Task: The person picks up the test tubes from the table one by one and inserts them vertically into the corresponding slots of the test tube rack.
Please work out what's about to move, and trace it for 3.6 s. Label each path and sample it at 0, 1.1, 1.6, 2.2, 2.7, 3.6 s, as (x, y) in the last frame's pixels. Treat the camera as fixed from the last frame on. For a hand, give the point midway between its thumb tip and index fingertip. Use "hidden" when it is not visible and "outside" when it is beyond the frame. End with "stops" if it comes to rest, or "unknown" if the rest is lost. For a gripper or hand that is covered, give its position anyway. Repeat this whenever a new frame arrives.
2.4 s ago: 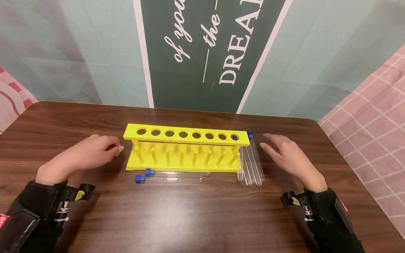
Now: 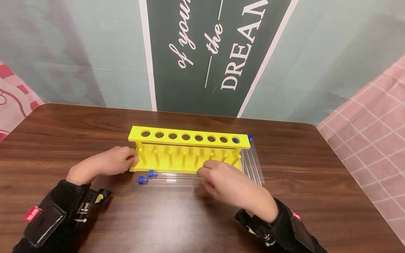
clear test tube with blue cap: (172, 181) (172, 181) (172, 184) (172, 187) (174, 188) (178, 188)
right hand: (209, 184) (179, 184) (180, 185) (183, 188) stops

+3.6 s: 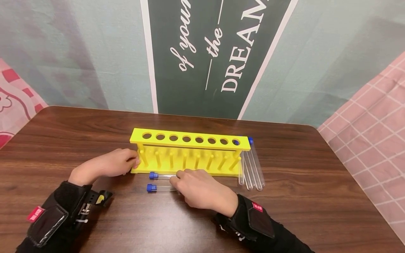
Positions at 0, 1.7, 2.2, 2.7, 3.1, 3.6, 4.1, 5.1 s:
clear test tube with blue cap: (178, 188) (189, 159) (184, 150) (180, 145) (177, 138) (170, 132) (159, 124) (144, 110)
right hand: (182, 190) (187, 153) (185, 144) (180, 138) (176, 130) (168, 123) (156, 116) (141, 102)

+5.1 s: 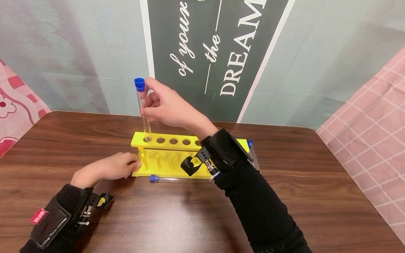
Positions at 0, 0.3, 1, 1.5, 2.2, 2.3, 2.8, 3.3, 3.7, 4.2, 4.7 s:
clear test tube with blue cap: (145, 114) (146, 118) (148, 133) (149, 138) stops
right hand: (142, 106) (144, 110) (146, 124) (148, 130) (149, 133) (149, 132) (158, 136) (163, 152) (170, 157) (173, 169) (175, 180)

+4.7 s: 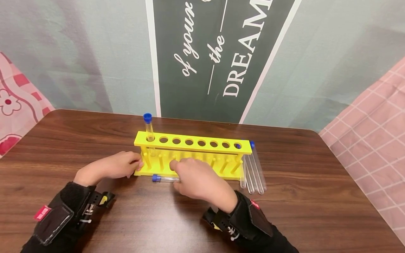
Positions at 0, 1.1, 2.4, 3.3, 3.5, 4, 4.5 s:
clear test tube with blue cap: (179, 179) (183, 181) (187, 184) (188, 181) (187, 180) (185, 178) (187, 170)
right hand: (178, 180) (172, 182) (171, 186) (176, 184) (175, 181) (173, 176) (179, 167)

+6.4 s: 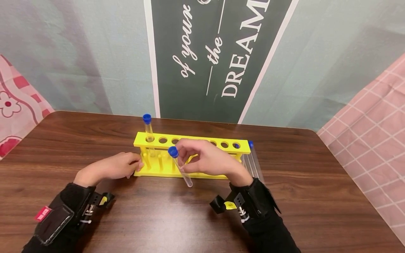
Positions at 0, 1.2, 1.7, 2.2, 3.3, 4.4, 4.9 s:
clear test tube with blue cap: (182, 168) (177, 151) (176, 144) (174, 137) (164, 117) (162, 125) (163, 135)
right hand: (181, 166) (178, 146) (176, 138) (175, 129) (163, 109) (163, 116) (163, 126)

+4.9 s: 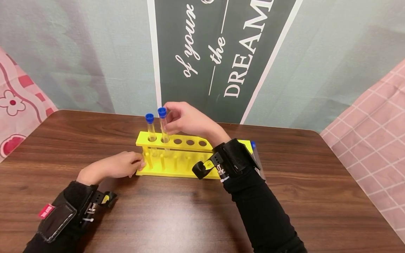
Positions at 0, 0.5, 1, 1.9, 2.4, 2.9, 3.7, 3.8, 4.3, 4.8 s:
right hand: (166, 126) (169, 129) (168, 131) (169, 132) (175, 134) (180, 138) (197, 146) (200, 146) (219, 150) (240, 150)

